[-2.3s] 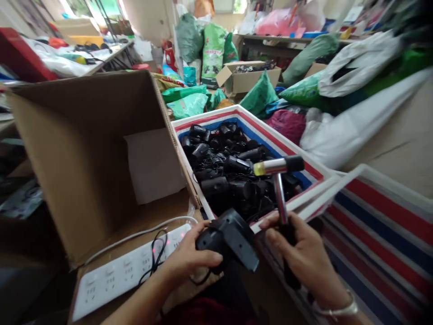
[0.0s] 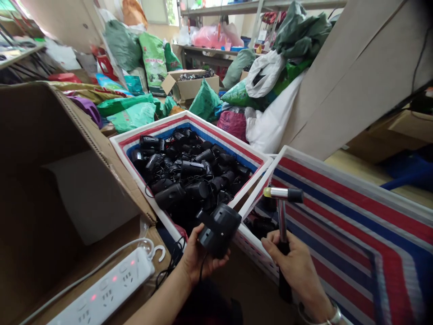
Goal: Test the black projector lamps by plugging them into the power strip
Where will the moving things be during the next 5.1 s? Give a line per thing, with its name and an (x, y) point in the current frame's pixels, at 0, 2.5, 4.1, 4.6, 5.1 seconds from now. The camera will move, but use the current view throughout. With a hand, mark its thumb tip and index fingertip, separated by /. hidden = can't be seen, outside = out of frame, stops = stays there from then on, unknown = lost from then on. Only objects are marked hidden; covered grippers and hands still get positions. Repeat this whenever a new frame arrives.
mallet with yellow and black head: (282, 230) hidden (196, 226) stops
black projector lamp: hidden hidden (171, 201) (109, 301) outside
left hand: (204, 224)/(227, 239) (145, 306)/(149, 275) unknown

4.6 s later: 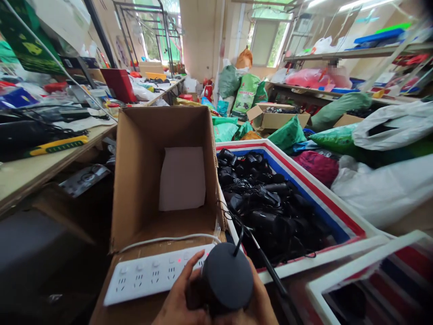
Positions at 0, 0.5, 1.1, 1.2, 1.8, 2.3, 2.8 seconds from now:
black projector lamp: (223, 278) (211, 292) (212, 291) (210, 294) (154, 250) (136, 254) (142, 256)
left hand: (212, 316)/(208, 251) (189, 286)/(196, 262) (192, 292)/(189, 285) (187, 293)/(184, 284) (135, 264)/(133, 252) (116, 272)/(116, 258) (122, 271)/(122, 256)
right hand: (221, 311)/(233, 252) outside/(233, 248) (231, 301)/(228, 253) (245, 248)/(239, 231) (234, 208)/(234, 217) (202, 253)/(208, 254) (199, 259)/(202, 261)

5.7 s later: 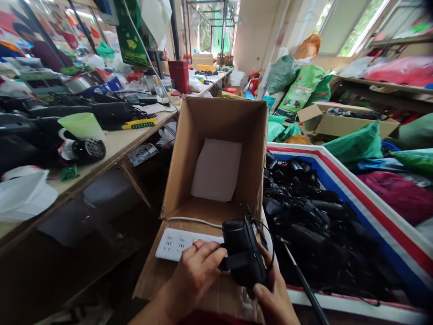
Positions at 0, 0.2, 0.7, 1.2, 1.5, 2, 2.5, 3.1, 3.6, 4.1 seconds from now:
mallet with yellow and black head: (300, 275) (300, 275) (300, 275) (297, 266) outside outside hidden outside (307, 269) hidden
black projector lamp: (242, 250) (248, 254) (251, 252) (276, 261) (333, 316) outside outside outside (337, 307) (347, 301)
left hand: (218, 264)/(232, 252) (224, 263)/(226, 238) (246, 263)/(250, 250) (272, 283)/(260, 245) outside/(320, 293) outside outside (350, 317)/outside (336, 321)/(324, 301) (335, 322)/(315, 275)
right hand: (259, 285)/(256, 243) (258, 283)/(259, 250) (269, 277)/(265, 251) (290, 266)/(292, 265) outside outside outside outside (316, 283)/(311, 281) outside

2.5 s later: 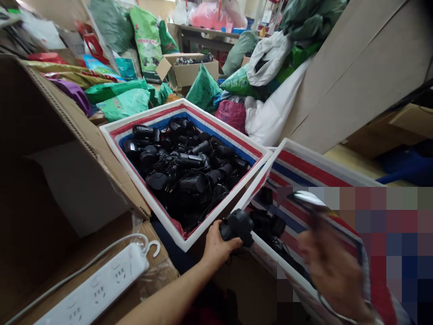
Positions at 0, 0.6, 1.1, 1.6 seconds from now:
mallet with yellow and black head: (317, 233) (279, 229) (190, 212) hidden
black projector lamp: (237, 227) (217, 228) (182, 239) (166, 241)
left hand: (240, 240)/(226, 222) (206, 225)/(219, 235) (175, 256)/(179, 240) (178, 255)/(150, 238)
right hand: (297, 240)/(296, 215) (276, 233)/(276, 217) (199, 215)/(196, 216) (182, 292)/(188, 233)

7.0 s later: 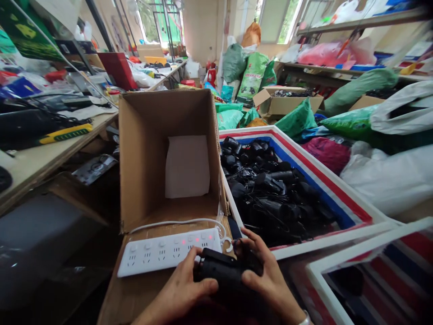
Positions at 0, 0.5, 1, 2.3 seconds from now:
black projector lamp: (227, 271) (223, 236) (220, 237) (175, 204)
left hand: (215, 282)/(209, 257) (218, 255)/(206, 250) (208, 252)/(206, 239) (158, 232)/(152, 226)
right hand: (246, 276)/(245, 230) (234, 250)/(249, 231) (228, 255)/(233, 216) (221, 237)/(218, 232)

